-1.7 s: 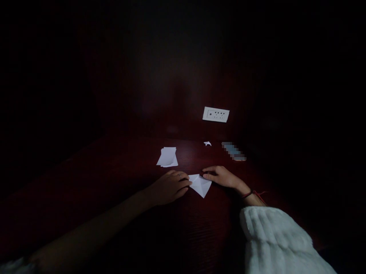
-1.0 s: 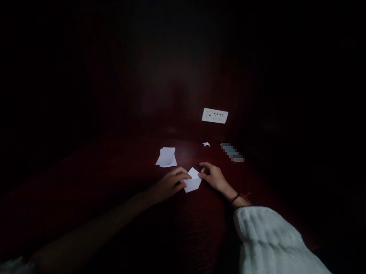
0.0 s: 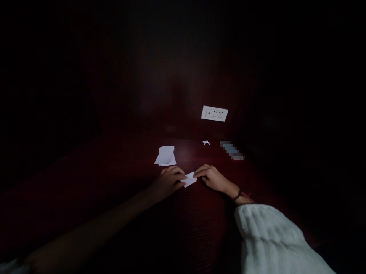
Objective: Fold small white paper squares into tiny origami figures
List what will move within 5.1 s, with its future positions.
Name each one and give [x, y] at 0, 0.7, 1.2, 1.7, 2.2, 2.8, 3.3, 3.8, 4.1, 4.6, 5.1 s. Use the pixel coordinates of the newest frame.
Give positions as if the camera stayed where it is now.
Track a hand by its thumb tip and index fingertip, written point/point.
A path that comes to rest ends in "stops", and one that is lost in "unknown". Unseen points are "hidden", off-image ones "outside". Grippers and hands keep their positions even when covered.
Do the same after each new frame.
creased white paper square: [189, 180] [193, 181] [193, 181] [194, 181] [197, 181] [195, 182] [195, 182] [192, 179] [192, 181] [195, 176] [194, 178]
right hand: [203, 177]/[192, 178] [200, 177]/[197, 177] [198, 177]/[199, 174] [198, 177]/[199, 170] [200, 176]/[201, 169] [197, 180]/[195, 174] [200, 180]/[195, 179] [203, 183]/[201, 186] [198, 184]/[194, 178] [199, 174]/[195, 170] [199, 180]/[195, 173]

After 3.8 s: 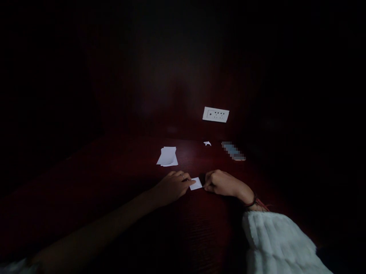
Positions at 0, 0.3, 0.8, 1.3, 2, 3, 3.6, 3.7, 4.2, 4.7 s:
left hand: [188, 186]/[196, 183] [191, 189]/[199, 183] [191, 190]/[196, 189] [191, 189]/[196, 189] [189, 191]/[200, 192] [187, 191]/[200, 188] [188, 190]/[200, 189] [189, 189]/[200, 189] [190, 189]/[200, 184] [189, 190]/[205, 180]
right hand: [208, 187]/[205, 191] [202, 189]/[199, 182] [204, 178]/[199, 173] [204, 185]/[200, 176] [206, 174]/[202, 168] [207, 177]/[206, 160] [206, 180]/[201, 164] stops

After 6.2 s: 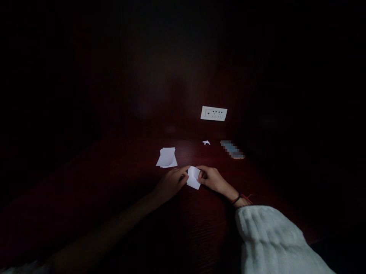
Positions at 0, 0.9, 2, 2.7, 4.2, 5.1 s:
left hand: [188, 176]/[192, 167] [190, 180]/[191, 173] [190, 179]/[188, 169] [188, 171]/[187, 165] [186, 178]/[189, 175] [190, 174]/[188, 173]
right hand: [200, 180]/[194, 169] [198, 176]/[193, 174] [197, 174]/[196, 174] [195, 176]/[194, 175] [194, 176]/[192, 176] [193, 173]/[191, 174]

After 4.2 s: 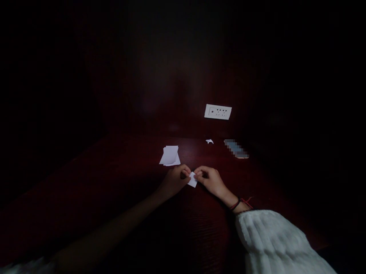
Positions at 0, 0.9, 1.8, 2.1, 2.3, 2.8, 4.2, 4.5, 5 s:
left hand: [189, 177]/[191, 175] [192, 174]/[191, 173] [192, 176]/[191, 172] [189, 174]/[189, 172] [190, 174]/[190, 173] [191, 181]/[194, 183] [185, 189]/[193, 187] [185, 190]/[193, 188] [184, 191]/[190, 191]
right hand: [197, 176]/[194, 176] [196, 174]/[193, 175] [199, 170]/[198, 175] [198, 175]/[197, 176] [198, 174]/[199, 178] [199, 181]/[195, 181] [203, 185]/[192, 187] stops

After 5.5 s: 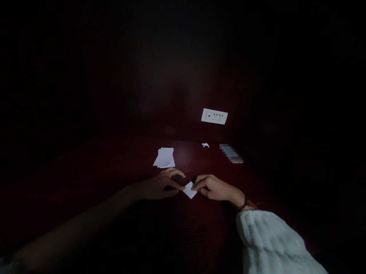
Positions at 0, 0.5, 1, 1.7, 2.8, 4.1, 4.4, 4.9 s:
left hand: [178, 192]/[186, 192] [182, 201]/[190, 193] [183, 199]/[192, 196] [181, 197]/[192, 195] [178, 195]/[194, 192] [179, 194]/[195, 190] [177, 192]/[194, 189] [177, 191]/[193, 189]
right hand: [202, 190]/[191, 193] [200, 195]/[192, 190] [200, 192]/[194, 192] [196, 184]/[195, 185] [199, 185]/[195, 186] [199, 184]/[196, 184] [202, 189]/[193, 192] [204, 189]/[195, 193]

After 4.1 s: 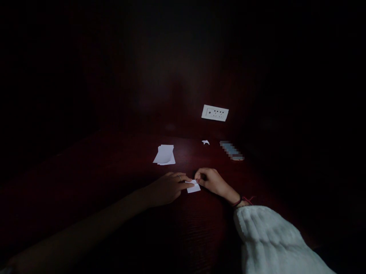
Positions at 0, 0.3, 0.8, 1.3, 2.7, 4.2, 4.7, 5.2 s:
right hand: [199, 180]/[196, 180] [201, 185]/[192, 188] [203, 185]/[194, 188] [204, 182]/[193, 183] [196, 182]/[193, 174] [197, 186]/[193, 188] stops

